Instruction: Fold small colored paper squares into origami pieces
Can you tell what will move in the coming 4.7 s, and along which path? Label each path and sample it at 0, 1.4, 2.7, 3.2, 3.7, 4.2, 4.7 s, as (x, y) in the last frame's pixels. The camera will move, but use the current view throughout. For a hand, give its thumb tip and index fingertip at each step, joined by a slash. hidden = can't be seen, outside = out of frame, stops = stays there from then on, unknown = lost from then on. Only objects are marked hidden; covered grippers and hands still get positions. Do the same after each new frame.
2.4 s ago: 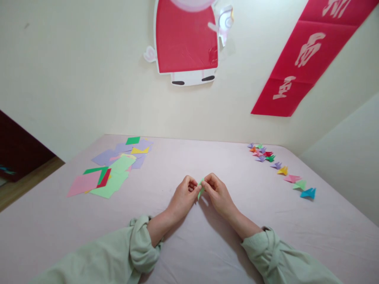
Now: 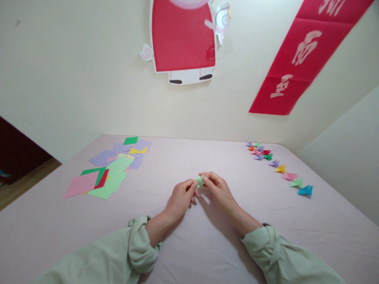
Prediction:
left hand: (199, 182)/(200, 193) (200, 184)/(197, 193) (198, 186)/(197, 189) (198, 194)/(203, 186) (197, 194)/(203, 190) (194, 189)/(198, 190) (193, 189)/(197, 191)
right hand: (203, 178)/(201, 182) (202, 178)/(205, 183) (203, 180)/(202, 183) (209, 183)/(207, 184) (208, 186)/(201, 187) (207, 188)/(203, 189) (205, 189)/(202, 191)

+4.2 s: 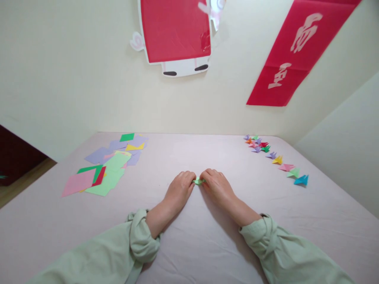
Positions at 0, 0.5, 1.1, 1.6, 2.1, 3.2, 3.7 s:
left hand: (192, 183)/(196, 184) (191, 183)/(196, 185) (185, 183)/(191, 184) (185, 180)/(190, 181) (194, 185)/(196, 185) (196, 201)/(200, 188) (193, 202)/(194, 187)
right hand: (205, 181)/(201, 182) (203, 183)/(200, 184) (204, 187)/(195, 188) (198, 189)/(191, 185) (204, 192)/(197, 187) (208, 187)/(203, 183) (211, 190)/(204, 185)

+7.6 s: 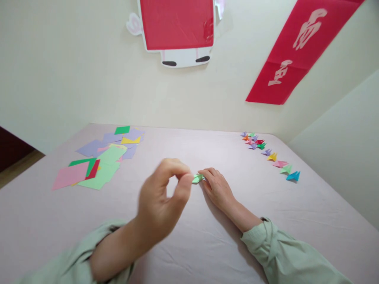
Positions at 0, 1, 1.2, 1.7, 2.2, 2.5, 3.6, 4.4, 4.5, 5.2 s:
left hand: (188, 175)/(191, 173) (191, 180)/(192, 183) (189, 179)/(192, 179) (191, 183)/(194, 182) (191, 187)/(193, 182) (193, 183)/(195, 180) (189, 176)/(192, 179) (189, 178)/(189, 181) (189, 177)/(189, 180) (187, 184)/(191, 180)
right hand: (206, 181)/(197, 174) (199, 177)/(198, 179) (198, 176)/(199, 178) (202, 177)/(199, 177) (208, 185)/(202, 180) (205, 182)/(201, 179) (201, 178)/(196, 178) (197, 177)/(196, 178) stops

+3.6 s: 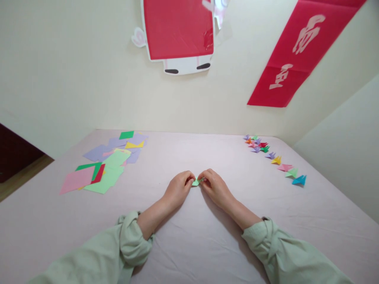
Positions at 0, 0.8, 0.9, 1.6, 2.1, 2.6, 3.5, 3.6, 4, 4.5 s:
left hand: (192, 180)/(195, 183) (192, 182)/(192, 185) (192, 181)/(192, 184) (190, 188)/(194, 184) (187, 193)/(193, 183) (186, 194)/(190, 185) (193, 181)/(194, 176) (195, 181)/(197, 180) (197, 181)/(195, 181) (203, 183)/(199, 182)
right hand: (204, 182)/(199, 182) (200, 181)/(199, 182) (199, 180)/(198, 182) (200, 180)/(195, 178) (201, 191)/(199, 179) (205, 189)/(205, 175) (207, 186)/(203, 175) (208, 185)/(203, 175) (209, 180)/(206, 177) (208, 182)/(206, 180)

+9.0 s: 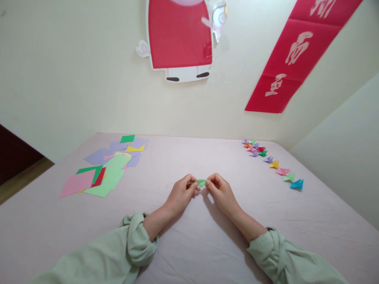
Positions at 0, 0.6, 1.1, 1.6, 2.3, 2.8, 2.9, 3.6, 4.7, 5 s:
left hand: (200, 183)/(198, 186) (201, 189)/(202, 185) (198, 187)/(197, 186) (196, 189)/(199, 187) (197, 192)/(197, 193) (198, 189)/(196, 192) (198, 188)/(196, 192) (195, 188)/(195, 190) (195, 197)/(202, 190) (194, 197)/(201, 192)
right hand: (207, 181)/(208, 185) (205, 180)/(207, 185) (203, 187)/(205, 184) (207, 189)/(203, 187) (209, 193)/(203, 192) (205, 189)/(203, 191) (204, 188)/(203, 191) (202, 186)/(203, 187) (207, 193)/(200, 193) (205, 196)/(200, 195)

